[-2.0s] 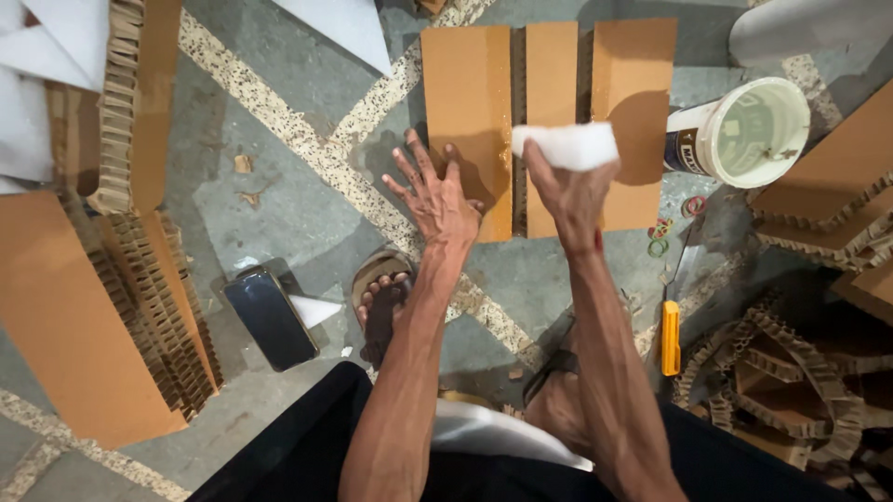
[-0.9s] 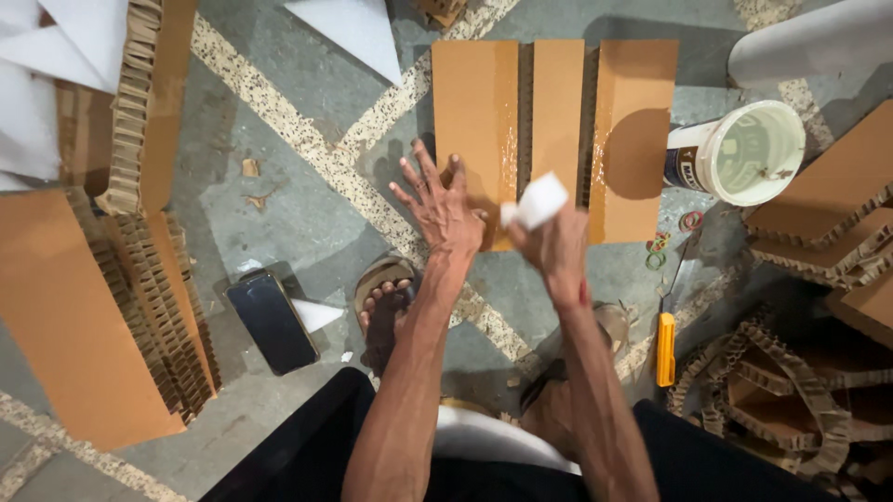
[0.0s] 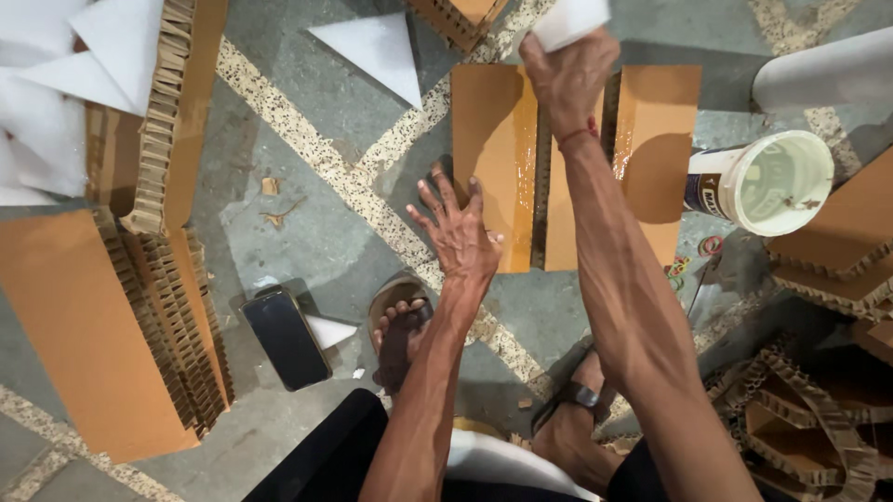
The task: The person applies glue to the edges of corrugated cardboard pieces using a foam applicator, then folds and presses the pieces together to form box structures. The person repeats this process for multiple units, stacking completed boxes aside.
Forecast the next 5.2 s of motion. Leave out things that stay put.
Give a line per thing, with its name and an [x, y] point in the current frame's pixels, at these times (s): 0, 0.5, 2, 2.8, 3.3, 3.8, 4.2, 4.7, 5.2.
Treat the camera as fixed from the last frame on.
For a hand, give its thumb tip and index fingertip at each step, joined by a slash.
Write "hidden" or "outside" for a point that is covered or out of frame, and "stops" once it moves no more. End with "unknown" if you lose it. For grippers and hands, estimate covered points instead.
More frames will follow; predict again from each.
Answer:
grooved honeycomb cardboard panel: [561, 170] [574, 171] [574, 172] [581, 169] [587, 173] [581, 184] [583, 176] [589, 157] [586, 165]
white foam applicator: [569, 21] [555, 146] [729, 298] [775, 251] stops
left hand: [498, 238]/[474, 175] [497, 239]/[475, 180] [488, 231]/[474, 181] [502, 234]/[453, 196] [507, 233]/[463, 201] [524, 230]/[505, 195] [530, 231]/[510, 164] [548, 229]/[523, 167] [549, 224]/[523, 167]
right hand: [527, 35]/[553, 35] [523, 169]/[551, 150] [685, 276]/[683, 268] [728, 251]/[711, 245] [643, 233]/[686, 234] [598, 246]/[639, 240] [611, 225]/[688, 175] [593, 218]/[657, 164] [586, 220]/[653, 168]

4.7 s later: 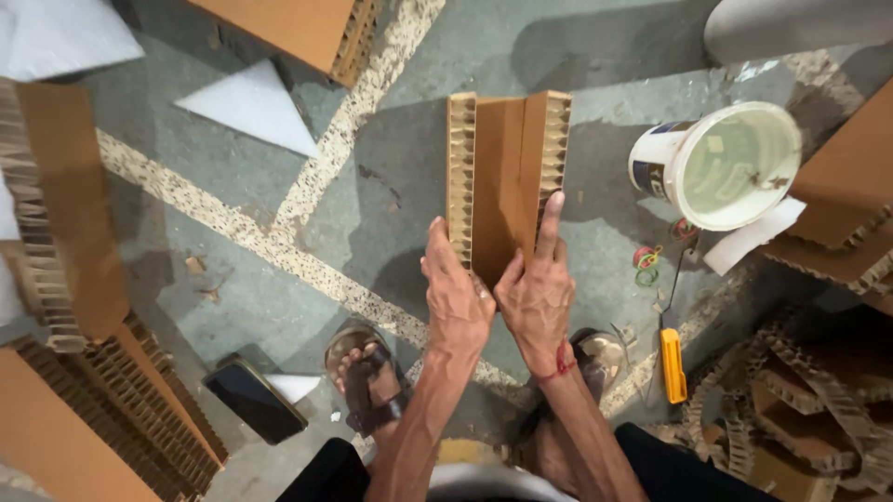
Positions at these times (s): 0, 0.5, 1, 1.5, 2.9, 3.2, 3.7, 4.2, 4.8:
grooved honeycomb cardboard panel: [502, 195] [502, 202] [499, 204] [500, 204] [497, 231] [499, 223] [499, 216] [496, 237] [495, 236]
left hand: [480, 273]/[435, 220] [481, 266]/[438, 218] [476, 263]/[436, 217] [474, 272]/[435, 206] [477, 162]/[466, 101] [478, 156]/[466, 99] [551, 184]/[457, 93] [540, 177]/[459, 100] [539, 172]/[460, 97]
right hand: [522, 255]/[567, 197] [519, 255]/[568, 198] [517, 255]/[566, 199] [516, 251]/[562, 195] [524, 149]/[585, 82] [517, 204]/[576, 148] [513, 223]/[557, 174] [502, 294]/[546, 268] [506, 316]/[524, 303]

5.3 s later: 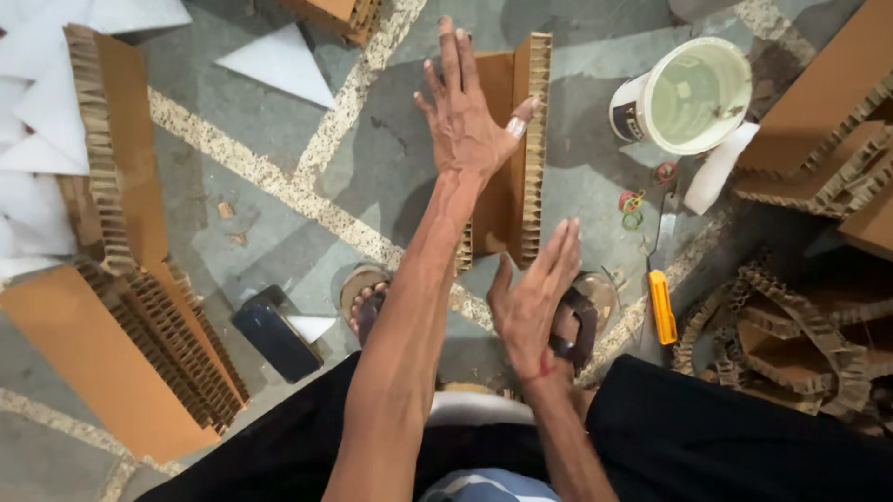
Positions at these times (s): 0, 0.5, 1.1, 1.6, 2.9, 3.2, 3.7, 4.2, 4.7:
grooved honeycomb cardboard panel: [500, 167] [512, 164] [515, 164] [510, 163] [518, 156] [516, 152] [519, 156] stops
green rubber band: [632, 219] [632, 219] [632, 219] [632, 219] [632, 219] [632, 219] [632, 219] [649, 220] [658, 225]
right hand: [504, 249]/[549, 226] [449, 262]/[484, 230] [451, 257]/[479, 239] [542, 133]/[570, 90] [556, 0]/[548, 2] [582, 147]/[550, 153] [671, 208]/[676, 208] [665, 223]/[673, 221] [674, 226]/[674, 228]

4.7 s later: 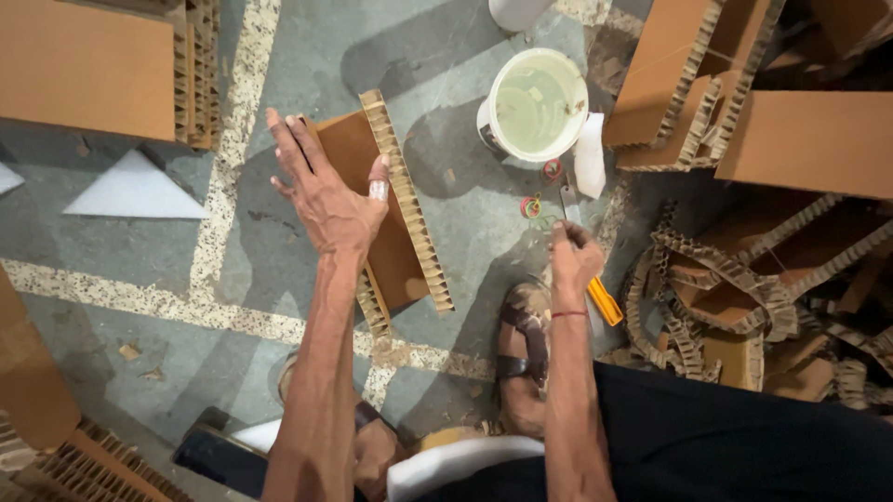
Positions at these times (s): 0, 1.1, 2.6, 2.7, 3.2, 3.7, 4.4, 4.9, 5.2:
grooved honeycomb cardboard panel: [388, 223] [386, 220] [381, 217] [380, 208] [383, 209] [363, 157] [371, 184] [374, 213] [360, 231]
green rubber band: [550, 226] [531, 223] [543, 225] [542, 212] hidden hidden hidden hidden hidden
left hand: [387, 161]/[291, 120] [385, 160]/[285, 116] [383, 154]/[282, 115] [382, 151]/[280, 111] [382, 147]/[278, 105] [363, 186]/[268, 116] [436, 241]/[260, 205] [458, 250]/[309, 242] [457, 255]/[333, 261]
right hand: [562, 224]/[563, 225] [539, 214]/[540, 217] [520, 212]/[573, 198] [520, 203]/[558, 196] [413, 137]/[410, 126] [432, 116]/[428, 88] [458, 234]/[450, 199] [399, 236]/[364, 227] [378, 223]/[341, 206]

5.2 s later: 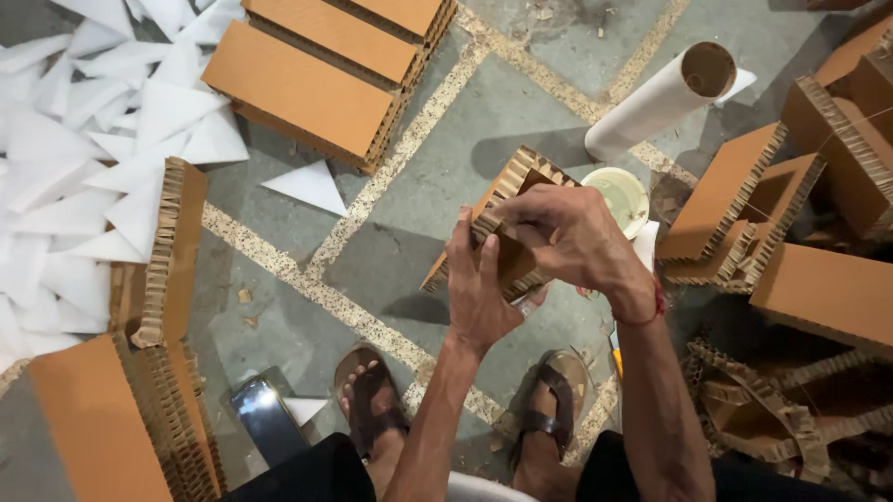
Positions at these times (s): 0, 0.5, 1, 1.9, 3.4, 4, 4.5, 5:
grooved honeycomb cardboard panel: [502, 234] [499, 235] [496, 233] [493, 225] [492, 231] [517, 223] [523, 230] [522, 198]
green rubber band: hidden hidden hidden [505, 223] hidden [525, 241] [528, 250] [541, 264]
left hand: [550, 282]/[493, 235] [550, 288]/[495, 241] [548, 286]/[496, 226] [544, 278]/[488, 222] [548, 275]/[497, 229] [548, 275]/[493, 250] [549, 278]/[495, 245] [551, 249]/[485, 226]
right hand: [515, 232]/[499, 214] [508, 229]/[498, 218] [504, 216]/[501, 185] [509, 222]/[504, 194] [531, 263]/[468, 184] [556, 225]/[570, 169] [577, 218]/[602, 150] [584, 308]/[596, 214]

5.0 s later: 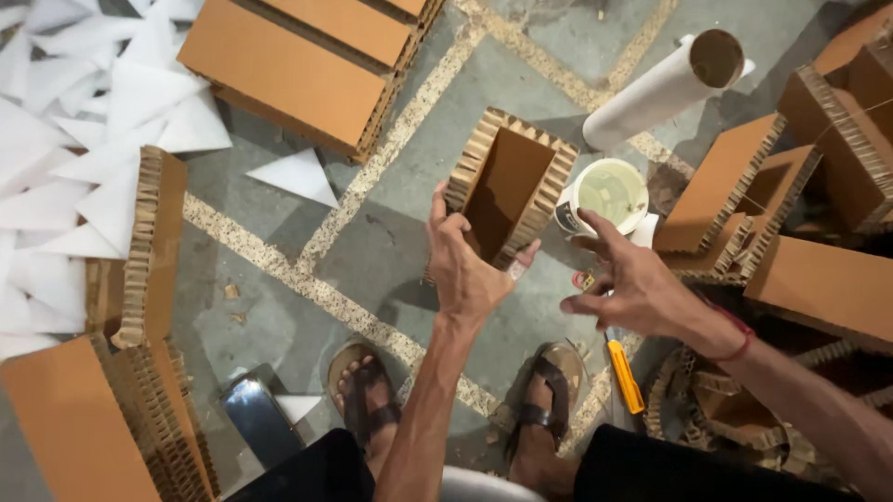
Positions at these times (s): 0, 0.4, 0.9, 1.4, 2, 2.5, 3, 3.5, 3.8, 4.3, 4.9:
grooved honeycomb cardboard panel: [505, 192] [505, 190] [509, 186] [508, 197] [509, 206] [512, 204] [517, 211] [519, 211] [505, 215] [497, 224] [510, 215]
green rubber band: [524, 260] [535, 271] [536, 271] [538, 271] [533, 279] hidden hidden hidden hidden hidden hidden
yellow rubber band: hidden hidden hidden [575, 243] [583, 263] [587, 267] [598, 249] [582, 252] [536, 215] [468, 159] [509, 232]
left hand: [534, 245]/[467, 221] [529, 250]/[464, 221] [535, 252]/[466, 223] [533, 262]/[463, 230] [533, 266]/[468, 234] [534, 265]/[469, 232] [540, 266]/[475, 230] [542, 270]/[477, 230] [538, 271]/[472, 228] [537, 270]/[490, 226] [536, 269]/[476, 243]
right hand: [567, 305]/[580, 209] [595, 271]/[589, 250] [535, 230]/[535, 225] [579, 244]/[571, 246] [597, 271]/[592, 267] [604, 267]/[596, 265] [637, 278]/[618, 234] [570, 274]/[581, 214] [509, 280]/[530, 160] [494, 246]/[434, 178] [544, 212]/[525, 111]

